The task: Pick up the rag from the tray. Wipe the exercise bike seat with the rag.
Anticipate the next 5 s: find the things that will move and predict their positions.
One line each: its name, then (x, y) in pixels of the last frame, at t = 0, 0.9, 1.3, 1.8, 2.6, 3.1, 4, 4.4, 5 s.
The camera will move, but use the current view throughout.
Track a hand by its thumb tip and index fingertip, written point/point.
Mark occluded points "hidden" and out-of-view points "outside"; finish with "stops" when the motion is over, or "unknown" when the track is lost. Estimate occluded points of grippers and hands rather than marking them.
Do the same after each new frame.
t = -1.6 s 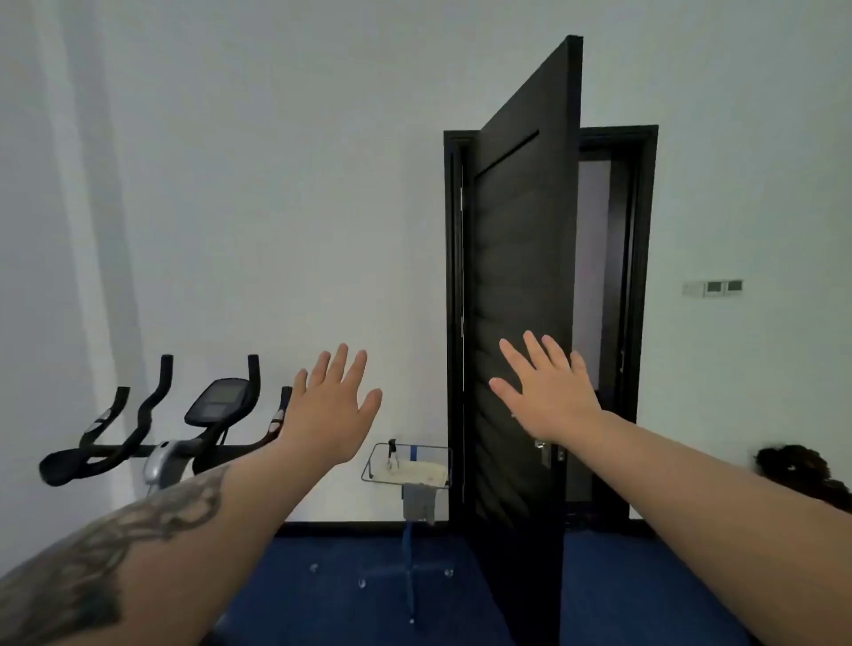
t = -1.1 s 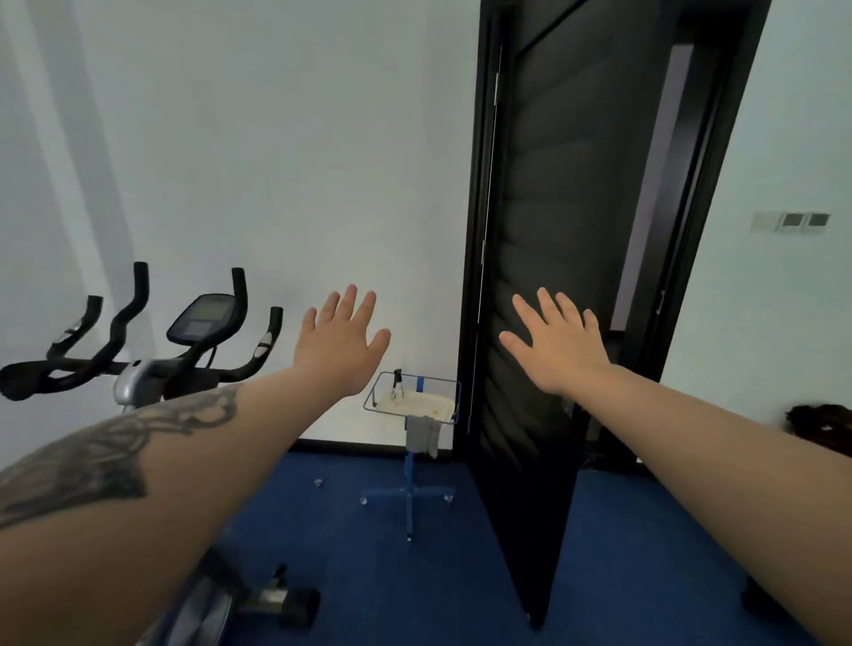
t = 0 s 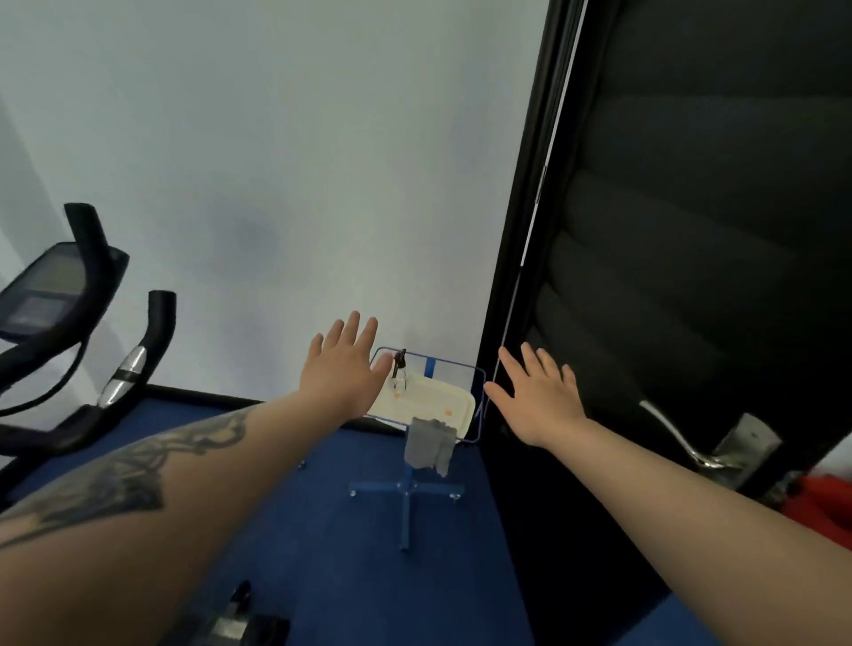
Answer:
gray rag: (430, 445) (430, 445) (430, 445) (430, 443) (404, 375) (350, 351) outside outside outside
left hand: (386, 348)/(372, 311) (407, 402)/(394, 392) (406, 414)/(397, 406) (406, 423)/(401, 411) (355, 358)/(343, 352) (287, 348)/(257, 338) unknown
right hand: (488, 377)/(504, 342) (456, 412)/(463, 398) (428, 424)/(437, 416) (425, 432)/(432, 439) (406, 355)/(413, 361) (351, 320)/(353, 322) outside outside unknown

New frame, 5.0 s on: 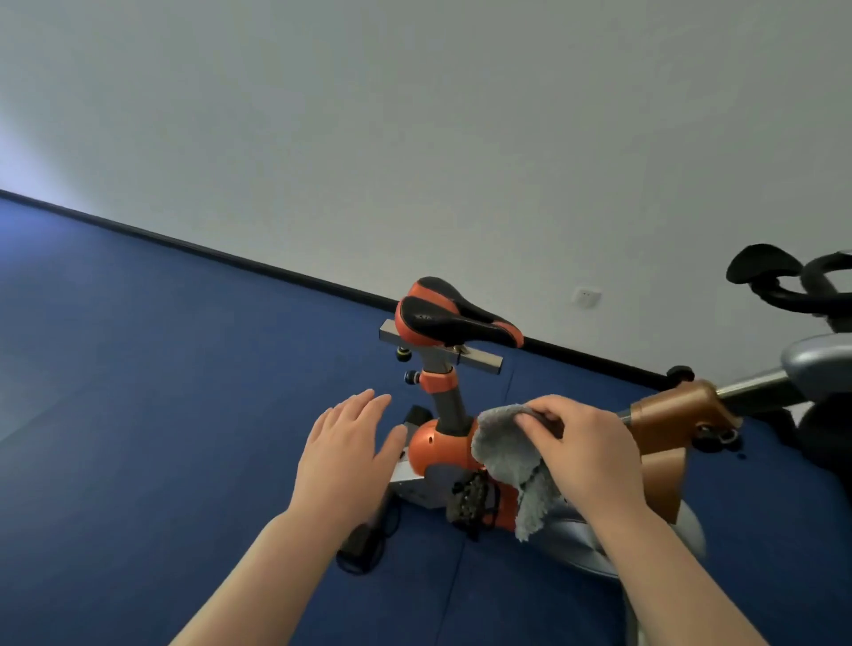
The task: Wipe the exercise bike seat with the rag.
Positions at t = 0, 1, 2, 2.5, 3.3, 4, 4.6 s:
gray rag: (514, 457) (442, 288) (434, 301) (446, 302) (485, 316) (455, 298) (446, 292)
left hand: (403, 417)/(387, 381) (390, 279)/(390, 269) (400, 297)/(400, 282) (416, 304)/(415, 280) (426, 310)/(416, 294) (422, 298)/(417, 285) (421, 295)/(413, 286)
right hand: (521, 412)/(520, 409) (447, 266)/(454, 270) (415, 302)/(418, 286) (422, 307)/(428, 287) (483, 318)/(488, 303) (448, 299)/(454, 275) (445, 299)/(435, 273)

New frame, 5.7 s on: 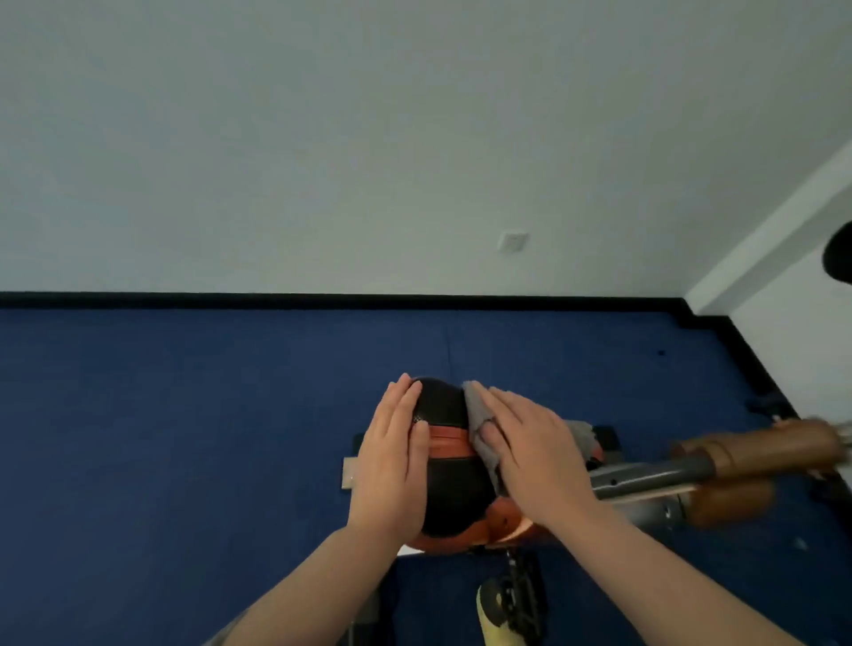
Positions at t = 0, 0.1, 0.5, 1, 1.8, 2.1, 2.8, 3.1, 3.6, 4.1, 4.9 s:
gray rag: (490, 429) (497, 427) (550, 442) (540, 447) (441, 462) (492, 444) (457, 485) (488, 478) (514, 464) (564, 451) (521, 463)
left hand: (423, 420)/(422, 380) (421, 418)/(418, 377) (422, 423)/(421, 378) (427, 429)/(419, 378) (396, 429)/(421, 386) (391, 429)/(421, 383) (454, 414)/(478, 390) (455, 414)/(476, 391) (458, 414)/(476, 393) (476, 414)/(482, 402) (433, 445)/(417, 396)
right hand: (487, 422)/(475, 382) (486, 406)/(480, 381) (549, 437)/(540, 402) (529, 452)/(529, 404) (385, 488)/(420, 437) (478, 446)/(507, 414) (433, 488)/(499, 486) (518, 465)/(536, 471) (532, 451)/(569, 473) (587, 431)/(593, 412) (473, 391)/(464, 402)

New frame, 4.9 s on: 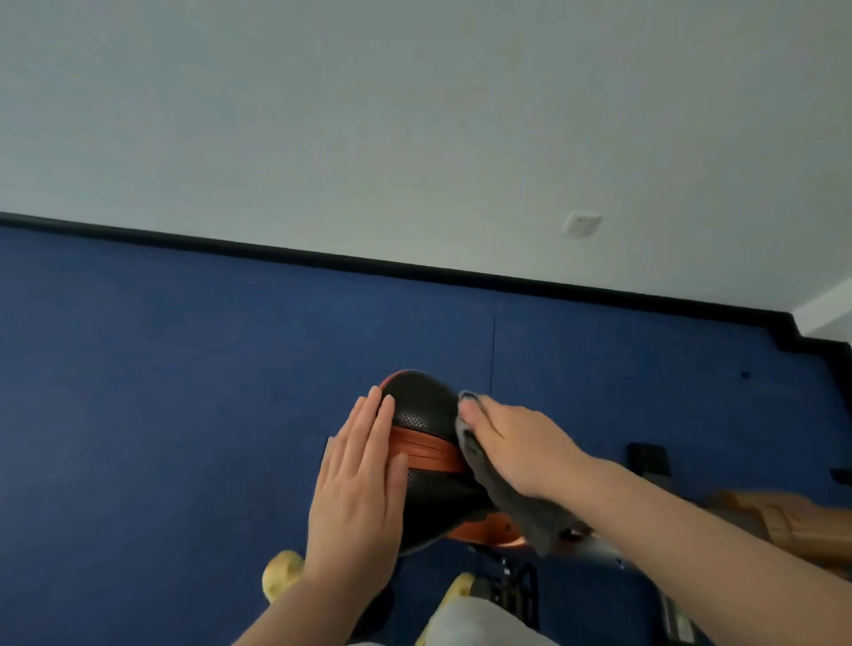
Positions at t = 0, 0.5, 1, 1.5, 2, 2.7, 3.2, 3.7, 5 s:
gray rag: (506, 487) (511, 468) (449, 405) (448, 415) (423, 411) (534, 456) (551, 491) (492, 495) (367, 501)
left hand: (397, 452)/(394, 393) (395, 449)/(389, 393) (389, 518)/(370, 450) (387, 516)/(373, 449) (397, 475)/(390, 411) (467, 418)/(489, 407) (465, 417)/(477, 412) (466, 412)/(482, 411) (452, 438)/(486, 483)
right hand: (464, 397)/(460, 405) (468, 397)/(453, 391) (403, 370)/(388, 380) (413, 380)/(385, 383) (406, 376)/(392, 360) (531, 432)/(535, 451) (516, 462)/(590, 500) (489, 474)/(522, 498) (373, 470)/(356, 541)

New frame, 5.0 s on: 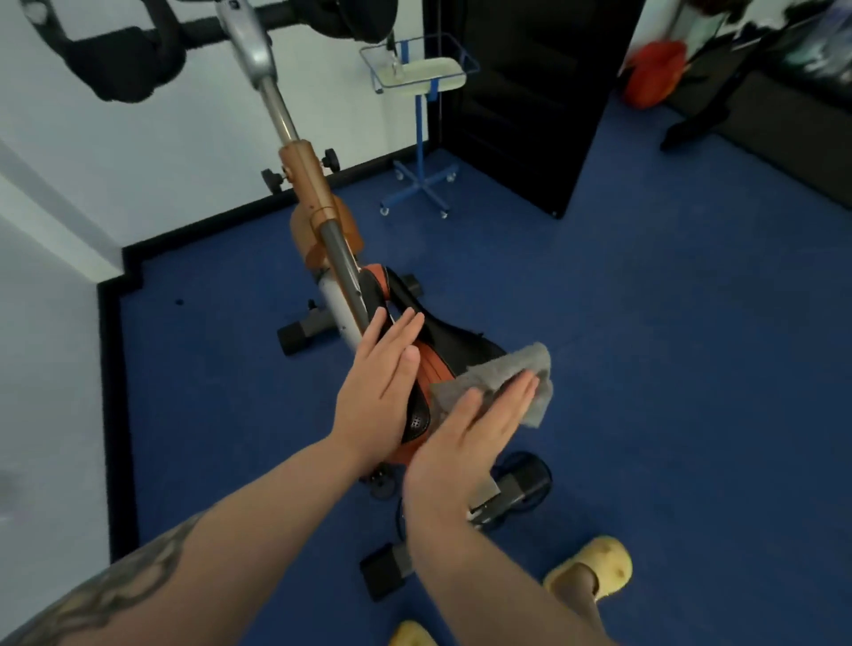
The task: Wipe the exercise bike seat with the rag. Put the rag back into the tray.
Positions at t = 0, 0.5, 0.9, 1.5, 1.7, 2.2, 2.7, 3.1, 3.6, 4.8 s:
gray rag: (499, 382) (508, 374) (505, 392) (517, 355) (496, 380) (469, 338) (485, 318) (589, 201) (701, 90) outside
left hand: (412, 343)/(424, 310) (406, 345)/(417, 312) (404, 347)/(415, 313) (404, 345)/(413, 310) (405, 345)/(412, 308) (403, 345)/(388, 306) (460, 335)/(424, 319) (518, 233)/(491, 222) (582, 121)/(554, 112) outside
right hand: (478, 392)/(525, 372) (516, 384)/(553, 378) (474, 388)/(539, 395) (512, 345)/(534, 336) (459, 392)/(515, 355) (476, 330)/(463, 343) (480, 313)/(471, 318) (589, 191)/(583, 198) (707, 79)/(708, 89) outside

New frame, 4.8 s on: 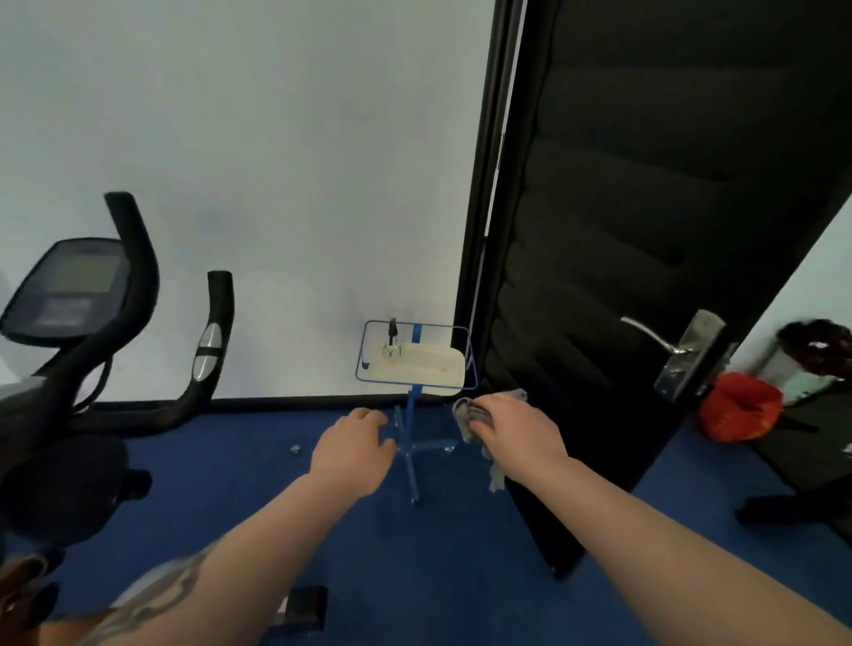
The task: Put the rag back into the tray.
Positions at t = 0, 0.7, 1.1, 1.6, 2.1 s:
gray rag: (477, 424) (469, 320) (447, 308) (436, 327) (433, 363)
left hand: (390, 433)/(384, 410) (430, 319)/(424, 313) (410, 309)/(407, 307) (398, 320)/(398, 321) (394, 347)/(393, 348)
right hand: (471, 416)/(473, 419) (469, 316)/(470, 321) (446, 303)/(446, 308) (435, 324)/(436, 328) (432, 362)/(432, 363)

